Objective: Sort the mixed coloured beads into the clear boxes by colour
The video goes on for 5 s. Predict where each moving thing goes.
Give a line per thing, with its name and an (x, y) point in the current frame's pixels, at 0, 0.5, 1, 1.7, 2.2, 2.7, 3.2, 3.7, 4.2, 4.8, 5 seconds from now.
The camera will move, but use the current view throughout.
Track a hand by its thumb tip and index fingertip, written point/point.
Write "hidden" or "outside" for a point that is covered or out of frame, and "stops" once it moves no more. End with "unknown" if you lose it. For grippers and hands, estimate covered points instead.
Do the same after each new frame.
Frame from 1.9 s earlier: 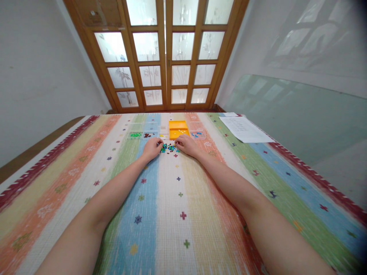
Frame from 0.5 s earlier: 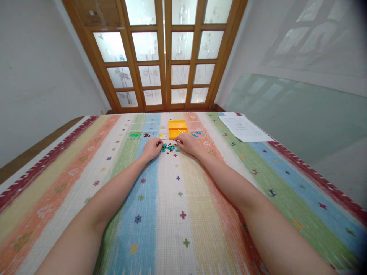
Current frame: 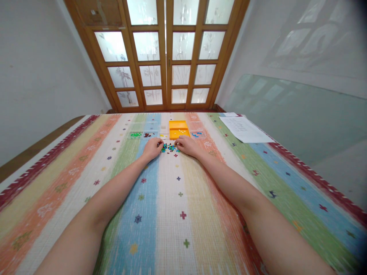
small blue bead: (176, 144) (177, 142) (187, 133) (188, 133) hidden hidden hidden hidden hidden hidden hidden
small blue bead: hidden hidden hidden hidden (176, 148) (177, 146) (185, 135) (188, 135) hidden hidden hidden
right hand: (178, 145)/(175, 146) (178, 144)/(177, 144) (188, 134)/(186, 134) (189, 134)/(187, 133) (177, 148)/(177, 149) (176, 147)/(178, 148) (185, 136)/(184, 137) (189, 135)/(188, 136) (187, 136)/(185, 137) stops

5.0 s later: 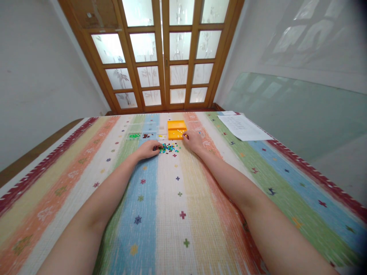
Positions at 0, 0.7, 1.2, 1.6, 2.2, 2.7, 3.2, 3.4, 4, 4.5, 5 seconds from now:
small green bead: (160, 148) (160, 145) (136, 134) (129, 133) (131, 133) hidden hidden hidden hidden hidden hidden
small blue bead: hidden hidden hidden hidden hidden hidden hidden hidden (172, 150) (181, 136) (186, 132)
left hand: (159, 151)/(164, 150) (159, 148)/(161, 148) (137, 135)/(137, 134) (130, 134)/(130, 133) (133, 134)/(132, 134) (157, 149)/(158, 150) (159, 151)/(160, 151) (160, 151)/(160, 151) (157, 147)/(158, 148) stops
right hand: (185, 136)/(183, 137) (185, 136)/(183, 137) (184, 137)/(183, 138) (184, 137)/(182, 138) (184, 137)/(182, 139) (183, 137)/(182, 139) (181, 139)/(180, 140) (176, 146)/(175, 147) (172, 153)/(173, 153) (182, 137)/(181, 138) (187, 134)/(186, 134)

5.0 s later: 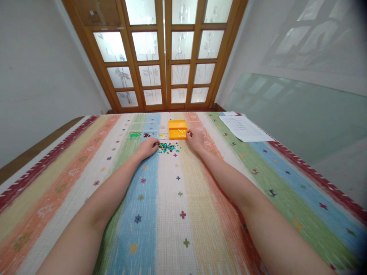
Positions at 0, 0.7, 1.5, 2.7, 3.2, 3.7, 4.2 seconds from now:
small dark red bead: (159, 144) (157, 143) (146, 135) hidden hidden hidden hidden
left hand: (158, 146)/(160, 145) (156, 145)/(157, 145) (145, 136)/(146, 135) (159, 146)/(159, 146) (158, 146)/(159, 147) (167, 145)/(167, 146) (167, 145)/(168, 146)
right hand: (188, 134)/(187, 134) (186, 136)/(184, 137) (185, 137)/(183, 138) (184, 138)/(182, 140) (182, 138)/(181, 141) (172, 146)/(171, 146) (172, 146)/(173, 147)

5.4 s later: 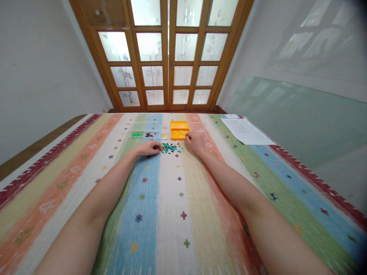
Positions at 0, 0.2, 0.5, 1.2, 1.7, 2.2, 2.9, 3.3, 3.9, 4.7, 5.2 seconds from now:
small blue bead: hidden hidden hidden (173, 143) (173, 143) (189, 134) (190, 133) (189, 133) hidden hidden hidden
small green bead: hidden hidden hidden hidden hidden hidden hidden (166, 147) (161, 142) (134, 133) (135, 134)
left hand: (160, 153)/(162, 152) (163, 150)/(166, 150) (166, 148)/(167, 149) (171, 144)/(171, 145) (171, 143)/(171, 145) (165, 149)/(165, 150) (165, 149)/(166, 150) (165, 149)/(166, 150) (160, 143)/(162, 143) (136, 135)/(136, 135) (136, 134)/(135, 135)
right hand: (187, 137)/(186, 137) (187, 137)/(185, 138) (185, 138)/(184, 140) (173, 146)/(173, 146) (173, 146)/(173, 147) (189, 135)/(188, 135) (191, 134)/(190, 135) (191, 134)/(190, 135) (189, 135)/(188, 136) (187, 138)/(185, 139) (185, 139)/(184, 140)

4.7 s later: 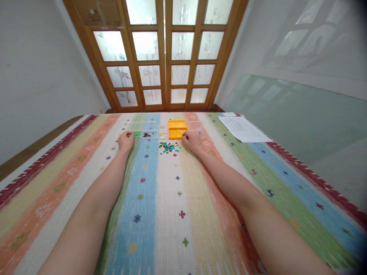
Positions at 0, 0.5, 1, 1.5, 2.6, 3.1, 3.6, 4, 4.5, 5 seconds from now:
small yellow bead: hidden hidden hidden hidden hidden hidden (174, 144) (174, 144) (168, 133) (168, 132)
left hand: (133, 135)/(133, 135) (133, 134)/(132, 136) (159, 145)/(161, 144) (159, 146)/(160, 146) (160, 148)/(159, 150) (161, 146)/(159, 149) stops
right hand: (185, 137)/(183, 138) (183, 138)/(181, 140) (181, 139)/(180, 140) (178, 141)/(177, 142) (178, 144)/(177, 144) (177, 145)/(175, 145) (175, 144)/(174, 144) (175, 145)/(175, 146) (169, 133)/(170, 135) (169, 134)/(167, 135)

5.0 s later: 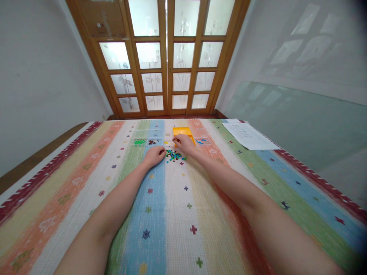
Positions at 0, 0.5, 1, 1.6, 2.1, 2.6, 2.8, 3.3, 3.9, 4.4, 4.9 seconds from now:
small yellow bead: hidden hidden hidden (174, 157) (169, 141) hidden hidden hidden hidden hidden hidden
left hand: (166, 153)/(165, 155) (166, 153)/(165, 155) (165, 152)/(165, 153) (164, 152)/(165, 153) (166, 155)/(166, 154) (165, 154)/(166, 154) (163, 149)/(164, 149) (163, 141)/(164, 140) (175, 151)/(177, 152) (177, 152)/(178, 153) (176, 152)/(176, 154)
right hand: (175, 142)/(173, 142) (176, 161)/(174, 161) (174, 161)/(173, 161) (174, 159)/(174, 159) (171, 140)/(170, 141) (180, 149)/(179, 152) (181, 151)/(179, 153) (179, 152)/(179, 154) (182, 150)/(181, 152) stops

